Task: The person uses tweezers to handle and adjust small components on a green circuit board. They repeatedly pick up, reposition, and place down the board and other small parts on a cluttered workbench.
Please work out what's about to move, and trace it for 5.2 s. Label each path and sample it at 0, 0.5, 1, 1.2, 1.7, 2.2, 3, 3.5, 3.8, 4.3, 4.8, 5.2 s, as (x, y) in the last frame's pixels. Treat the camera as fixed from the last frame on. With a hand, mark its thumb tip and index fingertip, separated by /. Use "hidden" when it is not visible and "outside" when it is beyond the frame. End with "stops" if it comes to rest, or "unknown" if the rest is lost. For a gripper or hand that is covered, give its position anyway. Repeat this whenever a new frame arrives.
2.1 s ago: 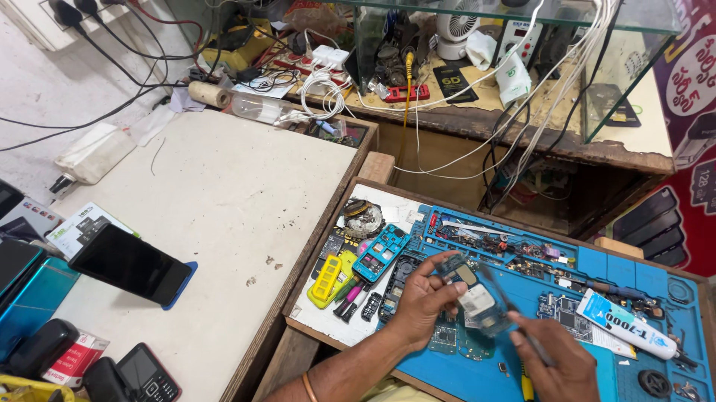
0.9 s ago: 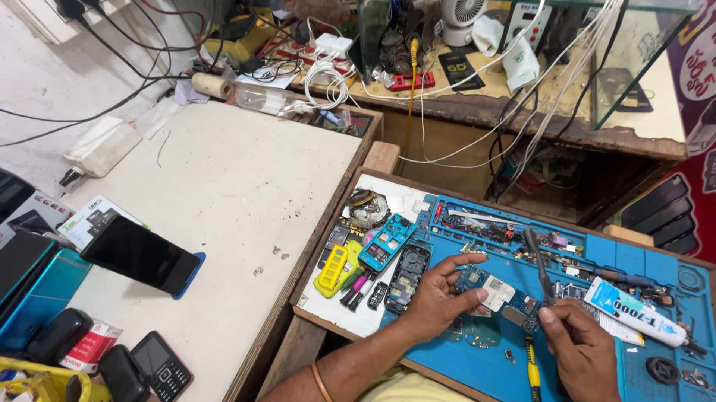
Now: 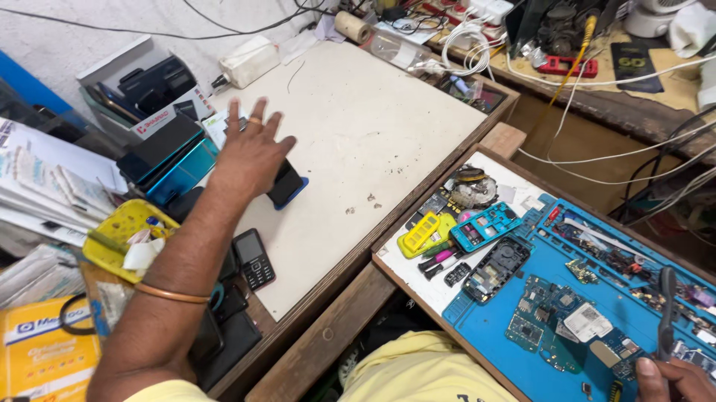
blue phone circuit board: (588, 327) (589, 329) (594, 326) (597, 321) (600, 330) (605, 327) (619, 325) (648, 333) (639, 324) (646, 315) (640, 323) (632, 322)
dark gray toothbrush: (666, 322) (667, 327) (671, 325) (676, 316) (681, 319) (698, 340) (695, 340) outside outside outside outside (715, 340)
black phone housing: (496, 269) (496, 269) (496, 269) (496, 269) (496, 269) (496, 269) (496, 269) (519, 260) (512, 254) (517, 243) (506, 240) (500, 249)
left hand: (269, 163)/(293, 143) (260, 155)/(280, 147) (301, 166)/(343, 153) (427, 262)/(453, 242) (586, 314)/(600, 285) (601, 307)/(614, 282) (601, 343)/(610, 265) (542, 316)/(561, 271) (508, 290)/(523, 255) (492, 264)/(503, 254) (478, 257)/(489, 242) (494, 246)/(496, 226)
right hand: (644, 357)/(650, 375) (647, 365)/(646, 373) (647, 356)/(649, 370) (642, 336)/(650, 353) (659, 353)/(658, 366) (614, 375)/(661, 342) (607, 371)/(658, 351) (643, 381)/(693, 366) (640, 378)/(689, 366) (644, 364)/(682, 346) (637, 371)/(677, 351) (633, 367)/(674, 354)

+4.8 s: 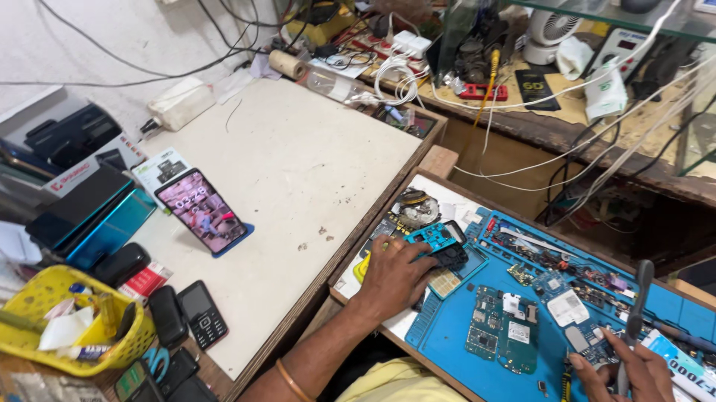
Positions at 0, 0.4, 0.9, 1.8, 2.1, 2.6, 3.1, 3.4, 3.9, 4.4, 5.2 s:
turquoise phone housing: (433, 238) (434, 239) (438, 239) (446, 245) (435, 277) (447, 267) (440, 261) (468, 265) (465, 255) (467, 260) (477, 263)
black phone housing: (450, 256) (447, 265) (446, 279) (447, 273) (460, 268) (458, 274) (458, 263) (482, 261) (476, 252) (478, 256) (489, 262)
left hand: (426, 277)/(434, 262) (439, 265)/(438, 245) (459, 299)/(444, 252) (445, 278)/(439, 267) (439, 280)/(429, 259) (452, 291)/(455, 240) (450, 286)/(450, 237) (474, 290)/(479, 236) (476, 279)/(470, 234) (473, 281)/(481, 233) (483, 287)/(499, 243)

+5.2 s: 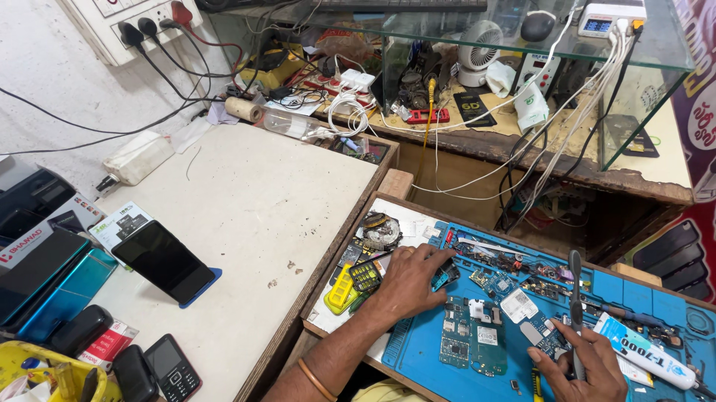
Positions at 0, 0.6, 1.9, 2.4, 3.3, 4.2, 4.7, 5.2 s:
turquoise phone housing: (442, 274) (339, 265) (380, 265) (352, 262) (368, 268) (355, 245) (422, 270) (400, 260)
black phone housing: (450, 270) (410, 233) (420, 262) (392, 266) (407, 272) (376, 283) stops
left hand: (443, 294)/(451, 251) (416, 252)/(421, 212) (367, 290)/(370, 247) (334, 290)/(337, 252) (358, 299)/(357, 258) (341, 276)/(341, 230) (417, 297)/(414, 254) (405, 281)/(384, 250)

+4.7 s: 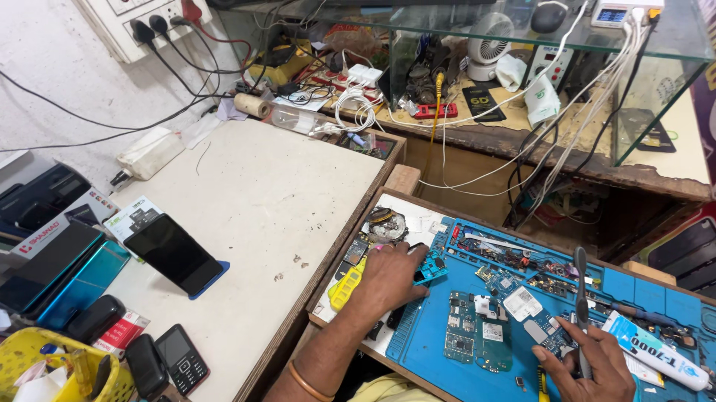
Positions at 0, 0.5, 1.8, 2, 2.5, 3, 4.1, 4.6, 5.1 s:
blue phone circuit board: (526, 309) (526, 310) (519, 315) (527, 311) (532, 311) (536, 312) (527, 309) (527, 313) (507, 277)
dark gray toothbrush: (582, 307) (581, 307) (573, 308) (582, 302) (587, 304) (595, 311) (593, 312) (586, 317) (599, 316)
turquoise phone housing: (428, 267) (407, 257) (391, 260) stops
left hand: (423, 293)/(421, 250) (411, 277)/(390, 246) outside/(526, 384) outside/(533, 386) (409, 277)/(480, 302) (489, 281)/(484, 269) (494, 274)/(510, 267) (504, 311)/(511, 271) (492, 295)/(488, 249)
right hand: (536, 350)/(561, 326) (543, 349)/(565, 327) (535, 356)/(556, 333) (544, 356)/(563, 326) (546, 350)/(571, 330) (550, 353)/(573, 329) (543, 359)/(570, 326) (549, 365)/(566, 337) (587, 351)/(586, 326)

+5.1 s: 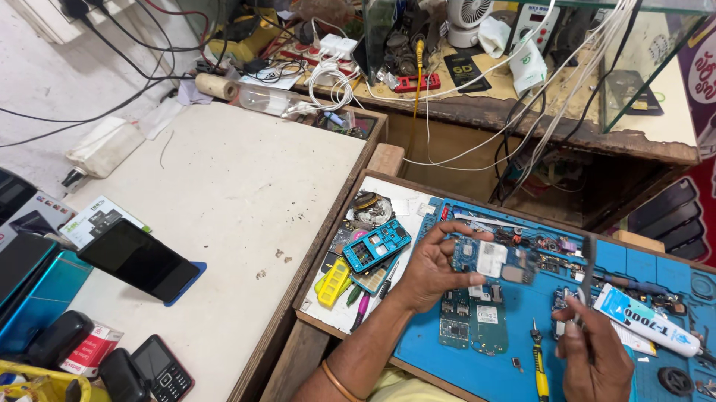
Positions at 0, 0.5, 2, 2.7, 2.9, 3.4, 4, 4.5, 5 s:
blue phone circuit board: (492, 260) (479, 251) (464, 251) (471, 275) (481, 305) (483, 302) (482, 307) (468, 288) (495, 301)
dark gray toothbrush: (584, 290) (535, 298) (510, 300) (505, 309) (516, 308) (521, 302) (528, 303) (535, 301) (538, 302)
left hand: (478, 281)/(472, 232) (472, 271)/(467, 232) (454, 247)/(463, 223) (460, 253)/(487, 234) (474, 280)/(505, 265) (480, 277)/(503, 280) (477, 278)/(502, 287) (459, 258)/(485, 271) (490, 293)/(508, 277)
right hand: (573, 327)/(571, 301) (544, 324)/(549, 300) (524, 326)/(525, 307) (521, 340)/(521, 314) (529, 337)/(530, 312) (533, 334)/(535, 308) (538, 330)/(542, 306) (545, 333)/(550, 306) (545, 332)/(550, 306)

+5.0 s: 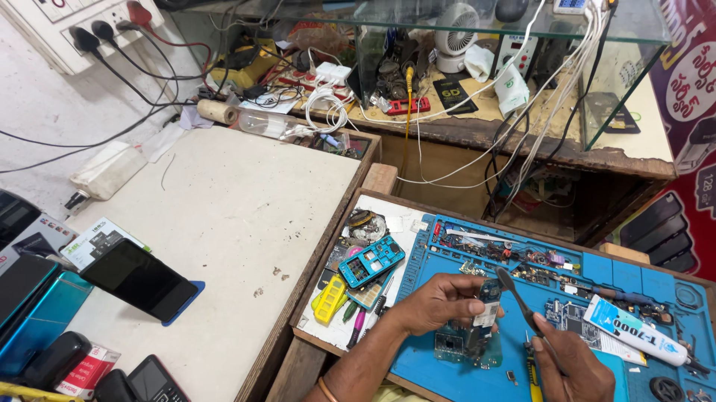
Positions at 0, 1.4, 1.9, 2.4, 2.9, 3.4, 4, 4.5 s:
blue phone circuit board: (486, 314) (508, 289) (486, 302) (476, 297) (456, 276) (454, 278) (448, 268) (450, 277)
dark gray toothbrush: (528, 314) (519, 316) (489, 319) (486, 326) (510, 321) (514, 314) (500, 316) (512, 316)
left hand: (480, 306)/(497, 290) (493, 304)/(498, 262) (465, 313)/(471, 277) (454, 306)/(460, 271) (440, 286)/(443, 253) (436, 284)/(441, 252) (436, 277)/(442, 248) (433, 273)/(443, 248)
right hand: (537, 344)/(539, 318) (531, 340)/(534, 317) (507, 352)/(501, 319) (509, 359)/(505, 330) (521, 344)/(525, 323) (521, 339)/(523, 314) (509, 342)/(508, 312) (522, 343)/(524, 317)

